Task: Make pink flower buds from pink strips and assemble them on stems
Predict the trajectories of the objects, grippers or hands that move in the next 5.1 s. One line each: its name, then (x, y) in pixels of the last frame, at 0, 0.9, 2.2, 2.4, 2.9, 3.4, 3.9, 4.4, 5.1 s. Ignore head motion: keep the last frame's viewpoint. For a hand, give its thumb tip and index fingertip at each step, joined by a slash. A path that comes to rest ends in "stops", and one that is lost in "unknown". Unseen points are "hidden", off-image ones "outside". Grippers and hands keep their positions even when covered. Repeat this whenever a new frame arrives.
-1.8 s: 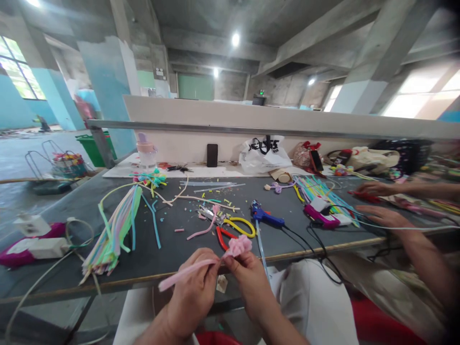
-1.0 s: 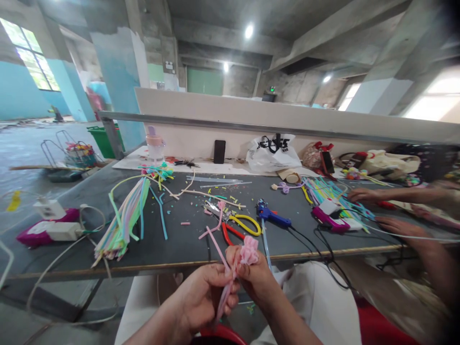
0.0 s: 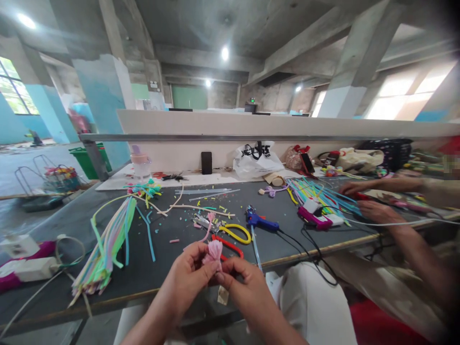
pink pipe-cleaner flower sprig: (214, 259) (219, 258) (226, 254) (233, 245) (230, 246) (201, 248) (159, 247) (161, 239) (186, 230)
single pink bud on a stem: (210, 222) (210, 222) (210, 222) (210, 222) (210, 222) (210, 222) (205, 221) (213, 224) (235, 223)
left hand: (223, 263)/(219, 256) (214, 262)/(208, 246) (202, 246)/(200, 239) (205, 255)/(205, 255) (224, 257)/(227, 250) (203, 262)/(201, 264) (161, 251)/(159, 252) (161, 246)/(160, 249) (192, 242)/(186, 244)
right hand: (215, 274)/(218, 279) (217, 260)/(219, 265) (227, 252)/(225, 256) (234, 242)/(234, 245) (229, 246)/(228, 242) (199, 253)/(200, 255) (212, 215)/(208, 215) (207, 209)/(209, 206) (223, 227)/(226, 217)

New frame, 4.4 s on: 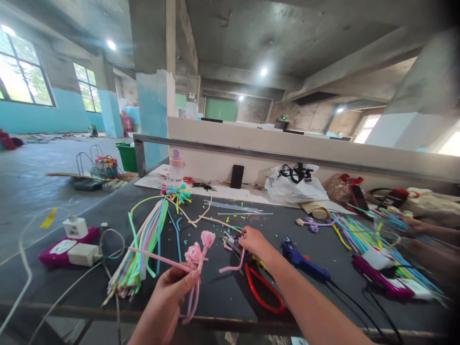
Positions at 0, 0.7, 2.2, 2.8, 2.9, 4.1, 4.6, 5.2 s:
pink pipe-cleaner flower sprig: (198, 262) (235, 265) (245, 278) (246, 286) stops
single pink bud on a stem: (243, 250) (290, 267) (261, 286) (263, 272) (264, 275) (277, 306) (267, 296) (262, 306)
left hand: (198, 272)/(195, 273) (242, 283)/(234, 283) (247, 288)/(242, 287) (247, 298)/(241, 299) (247, 298)/(240, 300) (246, 299)/(239, 295) (246, 302)/(243, 299) (240, 296)/(239, 297)
right hand: (238, 231)/(240, 228) (281, 273)/(285, 260) (251, 308)/(253, 300) (254, 287)/(252, 277) (250, 296)/(248, 289) (255, 306)/(259, 302) (248, 303)/(252, 304) (244, 303)/(249, 304)

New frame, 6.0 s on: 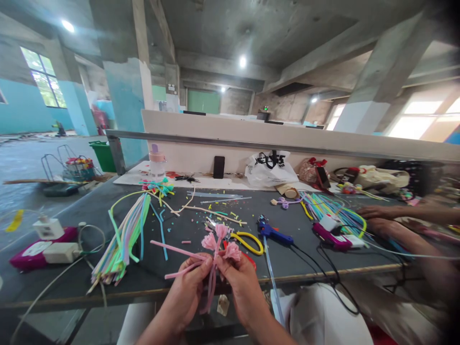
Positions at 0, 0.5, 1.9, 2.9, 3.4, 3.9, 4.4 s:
pink pipe-cleaner flower sprig: (215, 251) (215, 251) (223, 257) (225, 255) (232, 249) (233, 247) (224, 274)
single pink bud on a stem: (230, 253) (229, 250) (237, 250) (239, 248) (245, 246) (247, 247) (229, 268)
left hand: (212, 260)/(212, 262) (211, 259)/(212, 262) (210, 269)/(213, 263) (217, 255)/(207, 240) (215, 267)/(226, 260) (220, 265)/(228, 262) (218, 286)/(216, 286)
right hand: (216, 256)/(216, 257) (216, 254)/(217, 266) (221, 257)/(221, 250) (222, 258)/(218, 256) (226, 255)/(224, 261) (229, 257)/(226, 260) (219, 275)/(217, 271)

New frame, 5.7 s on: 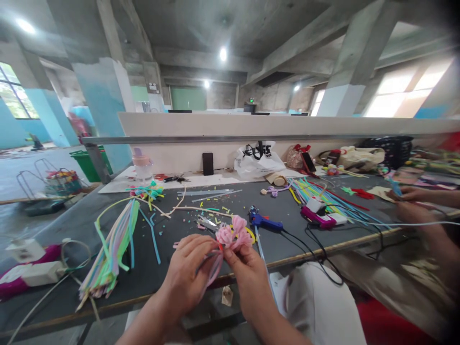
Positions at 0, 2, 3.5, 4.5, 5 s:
pink pipe-cleaner flower sprig: (226, 240) (224, 252) (208, 239) (224, 236) (224, 235)
single pink bud on a stem: (239, 240) (234, 245) (221, 236) (236, 231) (236, 232)
left hand: (212, 256)/(220, 249) (224, 263)/(223, 271) (212, 248)/(210, 252) (217, 249)/(216, 252) (214, 265)/(220, 251)
right hand: (224, 248)/(223, 251) (220, 256)/(218, 239) (208, 259)/(212, 257) (220, 245)/(220, 242) (218, 246)/(219, 249)

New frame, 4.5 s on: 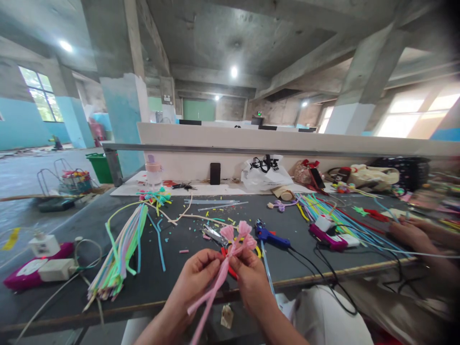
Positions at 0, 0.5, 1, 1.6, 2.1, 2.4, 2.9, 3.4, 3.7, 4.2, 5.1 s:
pink pipe-cleaner flower sprig: (231, 248) (231, 247) (230, 254) (227, 254) (228, 258) (236, 263) (229, 263) (227, 266) (223, 279) (230, 286) (231, 262)
single pink bud on a stem: (244, 244) (244, 245) (243, 262) (242, 261) (239, 274) (245, 278) (246, 264) (243, 267) (240, 284) (253, 288) (244, 277)
left hand: (224, 261)/(223, 265) (221, 278)/(228, 264) (226, 260)/(222, 270) (215, 266)/(218, 264) (213, 264)/(213, 267) (216, 269)/(219, 269) (217, 274)/(220, 274) (215, 275)/(219, 279) (223, 284)/(224, 290) (227, 283)/(227, 292) (216, 273)/(223, 273)
right hand: (227, 257)/(227, 254) (225, 258)/(226, 261) (226, 264)/(225, 260) (227, 259)/(226, 258) (241, 292)/(229, 255) (251, 277)/(239, 270) (222, 270)/(223, 271) (223, 274)/(221, 272) (226, 287)/(222, 289) (239, 288)/(228, 289) (225, 266)/(226, 270)

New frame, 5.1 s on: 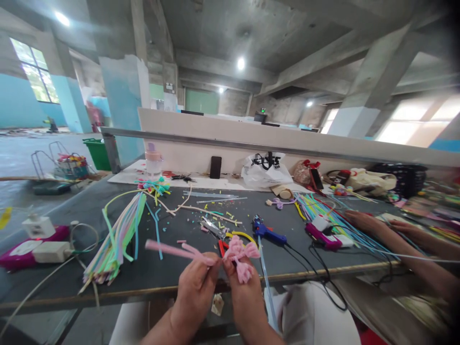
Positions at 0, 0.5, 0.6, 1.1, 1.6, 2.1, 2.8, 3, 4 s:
pink pipe-cleaner flower sprig: (230, 254) (227, 259) (225, 264) (225, 245) (225, 283) (223, 306) (213, 292) (215, 291) (209, 312)
single pink bud on a stem: (242, 269) (243, 268) (242, 272) (237, 264) (231, 306) (228, 335) hidden hidden hidden
left hand: (215, 264)/(221, 264) (222, 269)/(224, 267) (223, 278)/(225, 278) (211, 253)/(216, 253) (211, 277)/(219, 281) (211, 294)/(223, 297) (221, 302)/(220, 307) (220, 301)/(217, 305) (213, 325)/(211, 336)
right hand: (224, 258)/(224, 262) (221, 263)/(221, 266) (221, 275)/(223, 277) (220, 261)/(218, 257) (245, 245)/(238, 247) (221, 300)/(223, 310) (231, 312)/(223, 319) (228, 305)/(236, 321) (224, 331)/outside

